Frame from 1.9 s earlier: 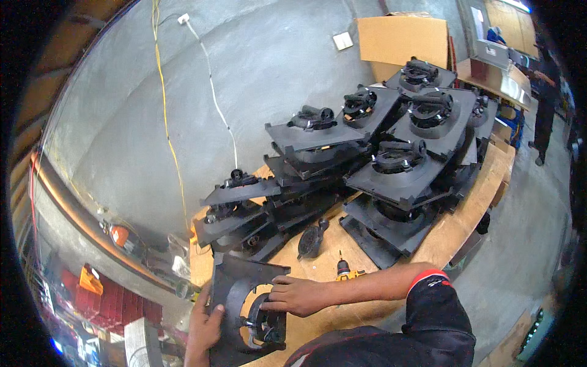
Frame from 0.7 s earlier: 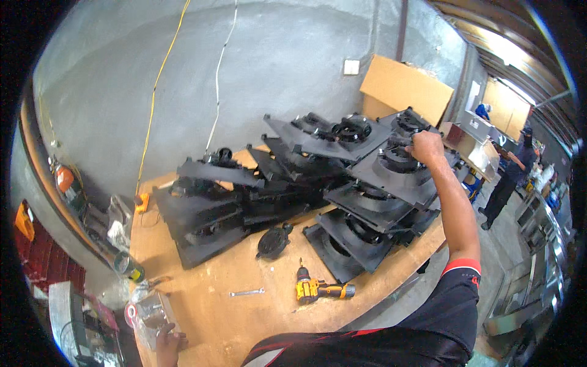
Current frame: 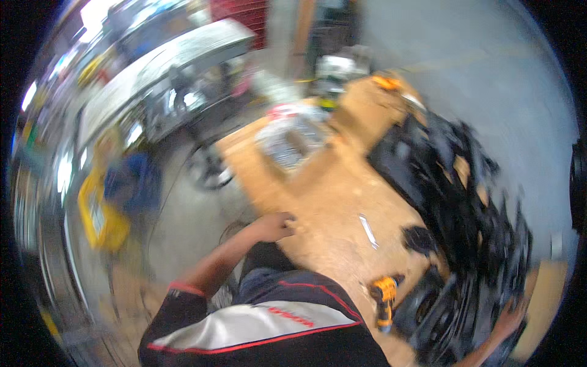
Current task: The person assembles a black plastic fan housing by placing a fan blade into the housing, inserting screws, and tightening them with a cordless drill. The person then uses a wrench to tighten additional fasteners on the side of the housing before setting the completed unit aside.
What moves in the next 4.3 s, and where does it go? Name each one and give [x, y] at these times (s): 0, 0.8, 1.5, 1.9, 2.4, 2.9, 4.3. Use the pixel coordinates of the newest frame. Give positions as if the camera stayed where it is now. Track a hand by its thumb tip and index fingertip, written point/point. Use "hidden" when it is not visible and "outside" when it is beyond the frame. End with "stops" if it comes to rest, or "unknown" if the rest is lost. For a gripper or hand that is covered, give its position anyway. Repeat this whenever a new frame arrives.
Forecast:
black square stove frame: hidden [217, 294] [220, 293] [199, 278] [267, 205] [363, 220] [410, 160]
left hand: [292, 234]/[292, 220] [244, 304]/[242, 305] [230, 286]/[229, 291] [198, 276]/[199, 274] [285, 215]/[283, 212] [384, 228]/[385, 225] [330, 134]/[368, 139]
right hand: [509, 301]/[519, 298] [294, 226]/[292, 212] [294, 232]/[300, 211] [278, 235]/[280, 218] [312, 245]/[303, 238] [372, 255]/[363, 246] [397, 204]/[385, 202]

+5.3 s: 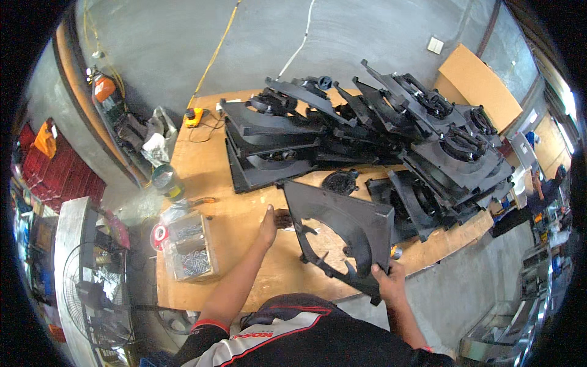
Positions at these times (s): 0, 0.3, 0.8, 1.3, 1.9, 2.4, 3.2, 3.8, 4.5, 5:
black square stove frame: [338, 240] [367, 259] [374, 255] [375, 247] [357, 234] [335, 236] [287, 243] [261, 242] stops
round black burner ring: [340, 182] [338, 185] [337, 184] [319, 198] [258, 240] [272, 256] [260, 264] [262, 253] [259, 249] [260, 247]
left hand: [273, 205]/[288, 213] [322, 205]/[316, 193] [327, 204]/[327, 195] [313, 219]/[317, 206] [263, 259]/[266, 252] [275, 270]/[267, 255] [244, 263]/[249, 260] [239, 255]/[247, 250] stops
right hand: [371, 268]/[372, 268] [392, 289]/[389, 290] [395, 284]/[394, 286] [398, 275]/[397, 275] [379, 265]/[382, 257] [355, 262]/[351, 247] [297, 273]/[298, 265] [282, 296]/[274, 271] [282, 297]/[271, 274] [279, 301]/[276, 278]

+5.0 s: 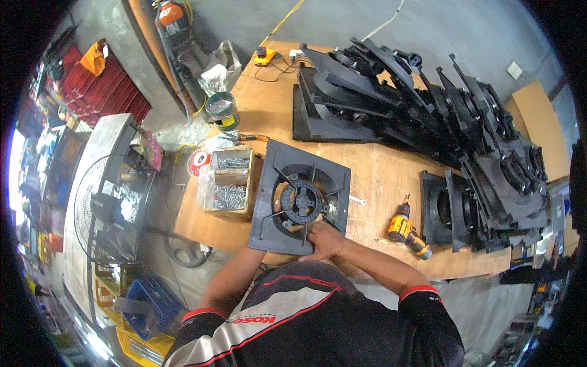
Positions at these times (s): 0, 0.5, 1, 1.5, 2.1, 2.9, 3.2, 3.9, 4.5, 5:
left hand: [275, 200]/[283, 198] [269, 200]/[276, 198] [271, 204]/[278, 203] [276, 201]/[283, 200] [273, 203]/[280, 202] [274, 202]/[280, 201] [267, 218]/[269, 217] [225, 193]/[229, 190] [234, 191]/[234, 188] [291, 224]/[292, 217]
right hand: [303, 261]/[308, 237] [302, 257]/[307, 230] [302, 256]/[308, 231] [310, 247]/[311, 226] [326, 173]/[347, 156] [331, 175]/[345, 165] [338, 177]/[352, 166] [370, 211]/[373, 208] [370, 209]/[370, 207] [298, 225]/[299, 220]

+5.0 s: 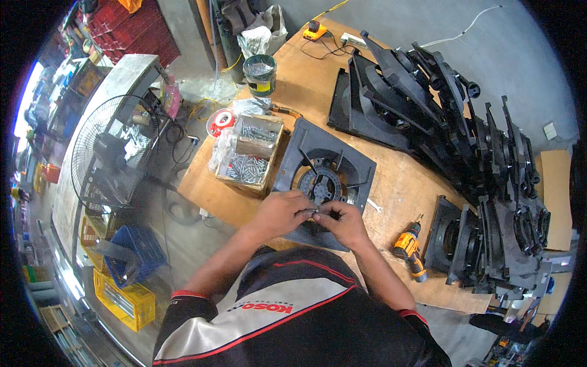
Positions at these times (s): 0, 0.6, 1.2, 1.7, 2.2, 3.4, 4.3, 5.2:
small silver bolt: [313, 211] [304, 215] [312, 217] [319, 219] [331, 215] [341, 175] [329, 181] [312, 196]
small silver bolt: hidden hidden hidden hidden [257, 163] [290, 184] [302, 189] [313, 194]
left hand: [310, 217]/[312, 209] [249, 170]/[246, 163] [258, 175]/[255, 166] [258, 172]/[262, 163] [261, 168]/[255, 161] [290, 185]/[292, 175] [301, 196]/[301, 178] [314, 205]/[314, 183]
right hand: [315, 218]/[317, 213] [307, 219]/[313, 213] [307, 215]/[314, 209] [318, 219]/[321, 214] [332, 218]/[335, 212] [346, 178]/[343, 165] [333, 183]/[332, 174] [319, 214]/[319, 203]

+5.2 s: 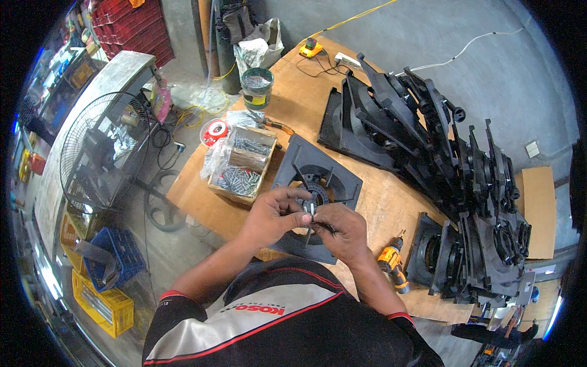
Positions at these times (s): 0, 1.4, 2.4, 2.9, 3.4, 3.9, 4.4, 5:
black square stove frame: [313, 195] [305, 201] [303, 203] [296, 204] [297, 204] [288, 199] [282, 199] [286, 202]
round black burner ring: [313, 198] [313, 198] [313, 198] [313, 198] [313, 198] [313, 198] [304, 202] [294, 201]
small silver bolt: [313, 209] [334, 215] [332, 219] [333, 214] stops
small silver bolt: [306, 208] [287, 204] [303, 196] [310, 177] [282, 221] stops
left hand: [308, 219]/[308, 197] [288, 208]/[290, 200] [303, 198]/[304, 194] [305, 173]/[305, 168] [272, 187]/[262, 171] [261, 184]/[259, 176] stops
right hand: [313, 227]/[314, 217] [331, 223]/[337, 216] [331, 221]/[358, 202] [331, 219]/[354, 207] [342, 213]/[353, 200] [338, 212]/[338, 206] [317, 219]/[321, 203] [309, 212]/[310, 200]

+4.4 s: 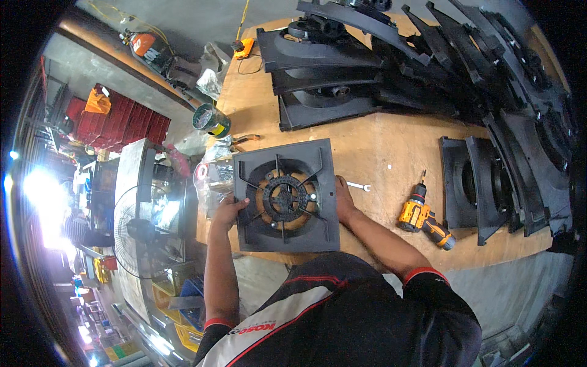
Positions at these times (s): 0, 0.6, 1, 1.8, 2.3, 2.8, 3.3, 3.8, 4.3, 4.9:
black square stove frame: [285, 196] [289, 197] [291, 196] [293, 192] [298, 192] [304, 187] stops
round black burner ring: [284, 198] [287, 197] [290, 196] [289, 197] [296, 198] [304, 190] stops
left hand: [248, 200]/[246, 193] [249, 200]/[248, 192] [253, 198]/[253, 191] [258, 203]/[263, 191] [267, 203]/[272, 193] [269, 191]/[274, 181] [244, 171]/[242, 168] [246, 173]/[247, 170] [247, 169]/[248, 167] [249, 166]/[251, 166]
right hand: [317, 202]/[316, 185] [312, 198]/[311, 184] [338, 175]/[337, 171] [286, 174]/[285, 169] [288, 173]/[292, 167] [300, 167]/[302, 161] [415, 195]/[418, 183] [435, 228]/[446, 204] stops

